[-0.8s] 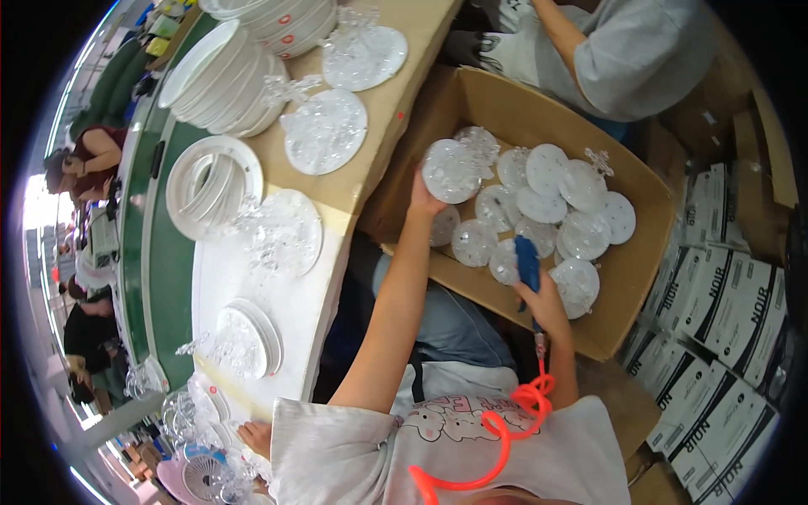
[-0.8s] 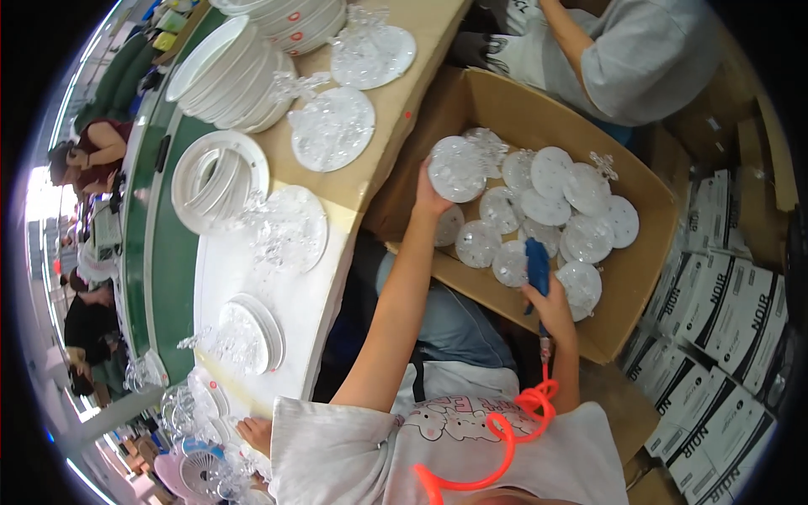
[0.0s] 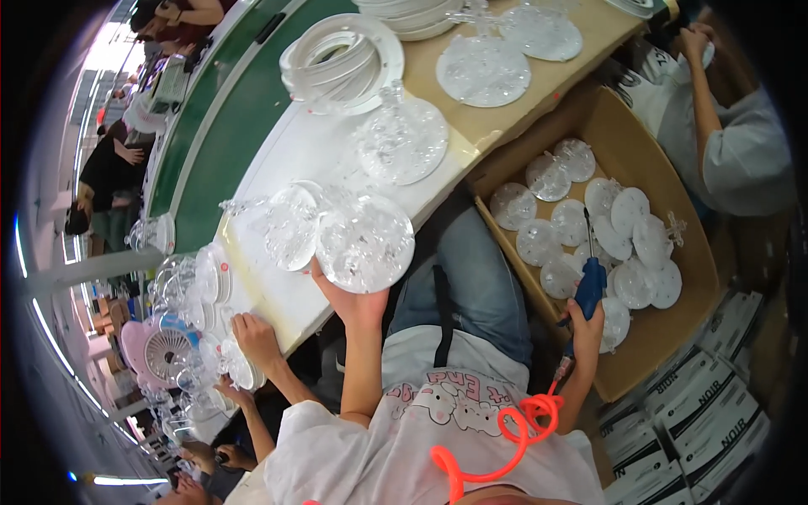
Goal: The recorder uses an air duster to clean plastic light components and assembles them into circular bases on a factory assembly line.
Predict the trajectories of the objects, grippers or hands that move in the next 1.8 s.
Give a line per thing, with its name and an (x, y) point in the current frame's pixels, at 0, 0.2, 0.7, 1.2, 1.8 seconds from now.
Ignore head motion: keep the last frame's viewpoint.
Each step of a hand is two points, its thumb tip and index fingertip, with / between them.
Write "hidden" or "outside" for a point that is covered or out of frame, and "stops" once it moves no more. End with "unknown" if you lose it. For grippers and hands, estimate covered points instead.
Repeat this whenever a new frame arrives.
white disc with clear plastic ornament: (364, 244) (355, 219) (312, 189) (322, 185) (322, 185)
blue air duster gun with orange coiled hose: (590, 288) (592, 292) (595, 288) (589, 294) (602, 328)
left hand: (316, 255)/(340, 218) (312, 236)/(330, 208) (281, 215)/(293, 189) (284, 220)/(305, 236) (587, 241)/(594, 219)
right hand: (572, 298)/(577, 285) (575, 301)/(582, 287) (577, 299)/(583, 284) (572, 304)/(577, 303) (587, 334)/(595, 333)

